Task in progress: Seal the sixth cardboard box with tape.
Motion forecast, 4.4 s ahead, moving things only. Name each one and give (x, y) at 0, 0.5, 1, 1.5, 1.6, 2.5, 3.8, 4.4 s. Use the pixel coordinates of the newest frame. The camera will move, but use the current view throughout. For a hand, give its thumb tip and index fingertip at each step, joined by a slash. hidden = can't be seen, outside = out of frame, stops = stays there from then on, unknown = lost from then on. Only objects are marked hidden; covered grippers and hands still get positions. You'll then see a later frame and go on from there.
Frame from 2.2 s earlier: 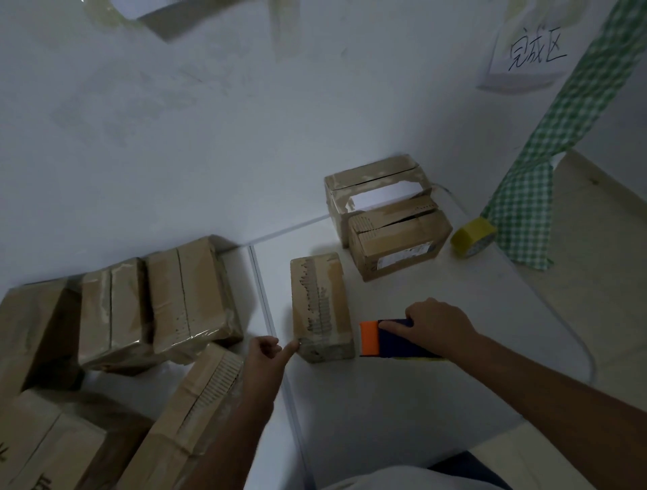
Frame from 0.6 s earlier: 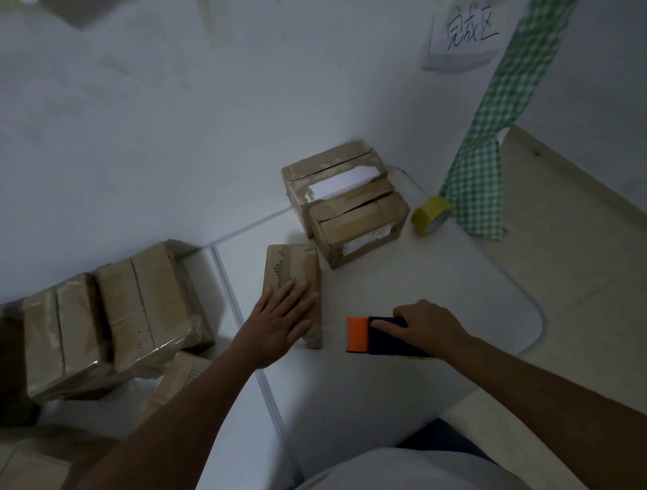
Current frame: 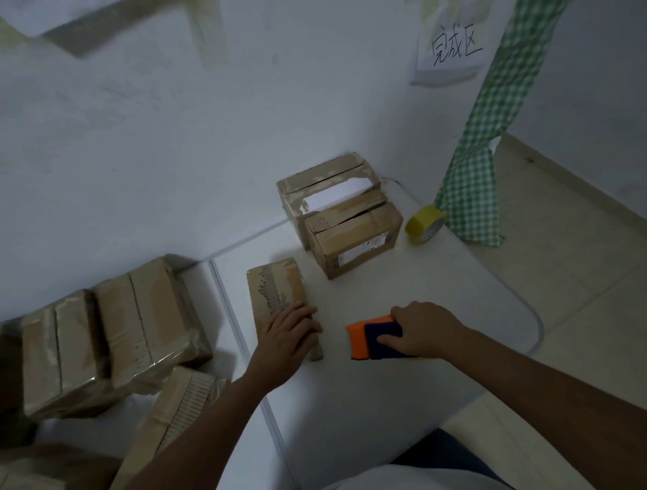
orange and blue tape dispenser: (387, 339) (369, 333) (386, 310) stops
left hand: (312, 333)/(317, 330) (311, 334)/(315, 330) (310, 335)/(313, 331) (302, 332)/(307, 311) (299, 330)/(305, 311) (318, 361)/(304, 314) (303, 377)/(306, 322) (263, 299)/(259, 276)
right hand: (377, 334)/(397, 324) (352, 321)/(380, 322) (361, 321)/(358, 306) (338, 330)/(341, 338) (339, 331)/(342, 339) (335, 325)/(336, 331) (310, 365)/(310, 326) (301, 359)/(303, 306)

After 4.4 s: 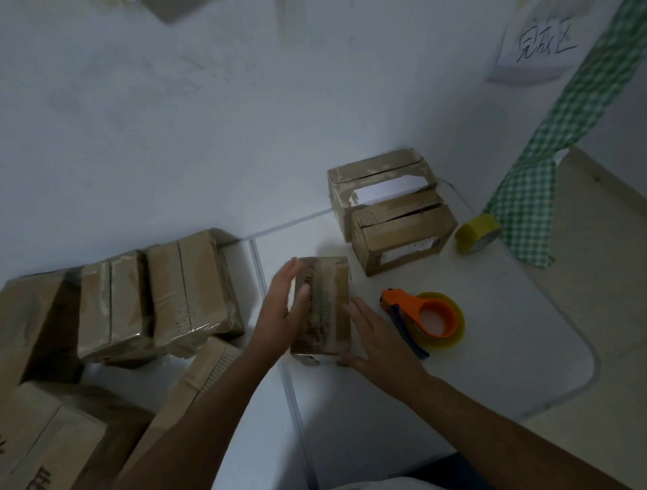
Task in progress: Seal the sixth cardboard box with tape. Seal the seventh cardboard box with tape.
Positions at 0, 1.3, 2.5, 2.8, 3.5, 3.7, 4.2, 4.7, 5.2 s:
small cardboard box with black writing: (321, 308) (322, 307) (323, 308) (322, 307) (322, 304) (323, 303) (304, 291) (235, 250) (242, 254)
left hand: (307, 285)/(305, 262) (290, 342)/(293, 346) (299, 358)/(298, 328) (298, 359)/(294, 317) (356, 334)/(342, 293) (355, 338)/(343, 295) (335, 315)/(319, 279) (287, 257)/(279, 243) (344, 306)/(342, 286)
right hand: (336, 352)/(344, 299) (323, 369)/(300, 319) (311, 378)/(301, 319) (311, 378)/(302, 319) (373, 313)/(378, 298) (359, 283)/(364, 269) (321, 267)/(316, 257) (377, 292)/(377, 285) (415, 323)/(424, 321)

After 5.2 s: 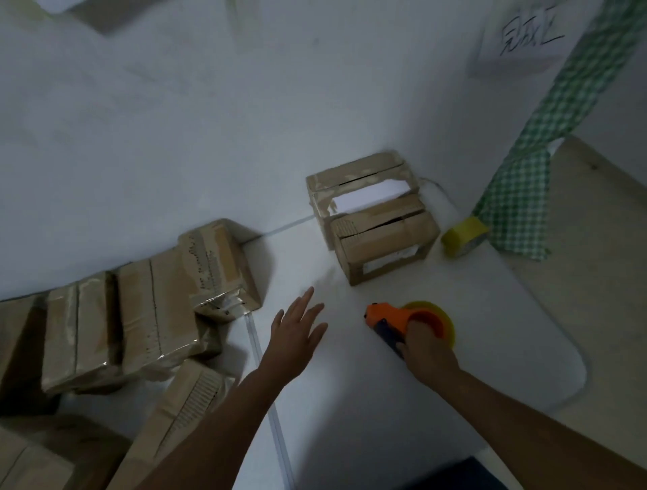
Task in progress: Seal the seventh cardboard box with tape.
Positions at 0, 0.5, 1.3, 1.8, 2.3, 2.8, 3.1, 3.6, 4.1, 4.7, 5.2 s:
brown cardboard box with torn corrugated patch: (384, 238) (385, 236) (387, 329) (389, 340) (391, 358) stops
orange and blue tape dispenser: (410, 327) (458, 292) (429, 303) (418, 314) (401, 331) (400, 333) (399, 334) (403, 326) (431, 328) (409, 335) (408, 333)
left hand: (323, 323)/(321, 302) (378, 260)/(371, 216) (355, 354)/(372, 310) (364, 364)/(358, 297) (360, 362)/(359, 311) (340, 312)/(355, 324) (344, 324)/(354, 326) (335, 312)/(347, 314) (303, 298)/(308, 302) (314, 326)/(317, 331) (324, 349)/(317, 342)
right hand: (399, 338)/(409, 334) (475, 276)/(492, 295) (424, 263)/(458, 290) (408, 277)/(432, 303) (390, 301)/(410, 315) (391, 302)/(412, 316) (391, 304)/(411, 317) (392, 298)/(423, 319) (408, 298)/(446, 312) (382, 313)/(414, 317) (383, 308)/(415, 313)

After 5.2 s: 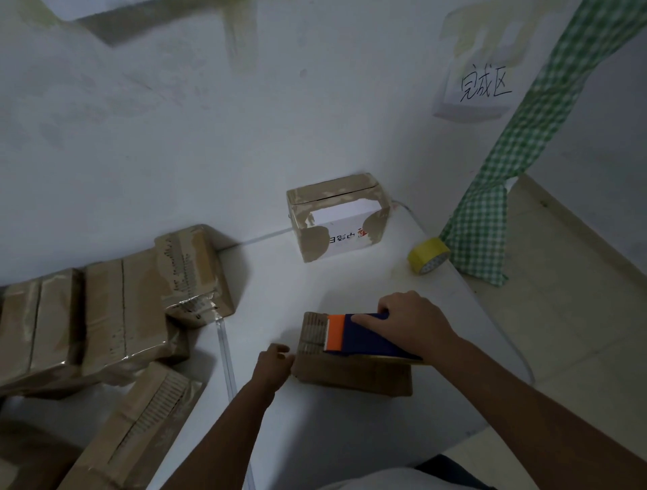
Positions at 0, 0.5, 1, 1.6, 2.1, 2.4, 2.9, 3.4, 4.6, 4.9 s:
brown cardboard box with torn corrugated patch: (354, 359) (354, 359) (358, 362) (326, 349) (304, 343) (308, 342) (299, 341) (315, 341) (315, 322) (313, 323)
orange and blue tape dispenser: (373, 337) (374, 339) (390, 344) (409, 356) (381, 355) (415, 370) (398, 376) (428, 381) (394, 335) (394, 341)
left hand: (294, 355)/(287, 348) (300, 337)/(289, 309) (325, 378)/(333, 312) (294, 368)/(306, 301) (304, 328)/(291, 291) (307, 328)/(291, 291) (347, 373)/(345, 327) (352, 343)/(334, 309) (330, 385)/(333, 333) (310, 379)/(332, 333)
right hand: (352, 313)/(380, 319) (347, 313)/(378, 322) (359, 323)/(395, 329) (386, 335)/(423, 350) (361, 334)/(393, 352) (395, 346)/(424, 367) (384, 355)/(409, 375) (414, 361)/(445, 377) (383, 349)/(393, 333) (379, 355)/(374, 349)

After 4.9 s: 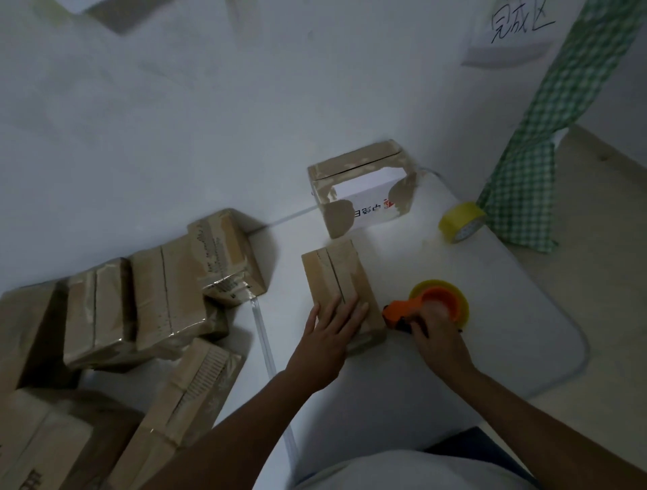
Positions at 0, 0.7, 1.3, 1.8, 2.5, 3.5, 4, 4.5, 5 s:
brown cardboard box with torn corrugated patch: (342, 295) (339, 295) (339, 295) (341, 281) stops
orange and blue tape dispenser: (427, 309) (426, 310) (419, 306) (430, 301) (428, 321) (439, 291) (432, 298) (420, 314) (419, 314)
left hand: (343, 349)/(361, 303) (351, 345)/(358, 302) (346, 352)/(355, 310) (359, 267)/(368, 278) (354, 297)/(367, 303) (300, 327)/(304, 329) (323, 313)/(304, 323) (319, 308)/(303, 318) (288, 295)/(282, 280)
right hand: (412, 324)/(406, 319) (414, 321)/(419, 308) (425, 305)/(432, 300) (435, 284)/(445, 300) (409, 291)/(437, 311) (414, 276)/(448, 279) (406, 284)/(441, 288) (400, 297)/(435, 307) (400, 297)/(434, 308)

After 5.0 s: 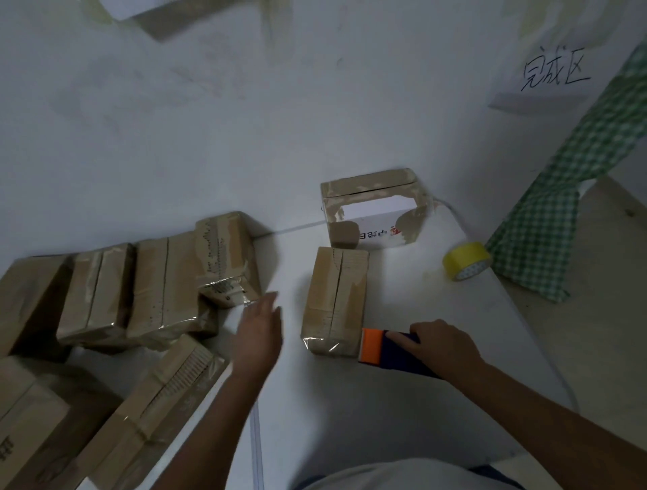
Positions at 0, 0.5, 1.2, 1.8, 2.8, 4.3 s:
orange and blue tape dispenser: (404, 352) (418, 359) (440, 357) (439, 348) (444, 335) (444, 335)
left hand: (278, 309)/(275, 293) (356, 329)/(363, 300) (369, 336)/(371, 327) (361, 332)/(361, 327) (360, 328)/(362, 311) (355, 356)/(346, 307)
right hand: (389, 331)/(421, 348) (406, 338)/(439, 356) (424, 344)/(448, 349) (420, 326)/(446, 338) (384, 323)/(382, 327) (361, 318)/(359, 320)

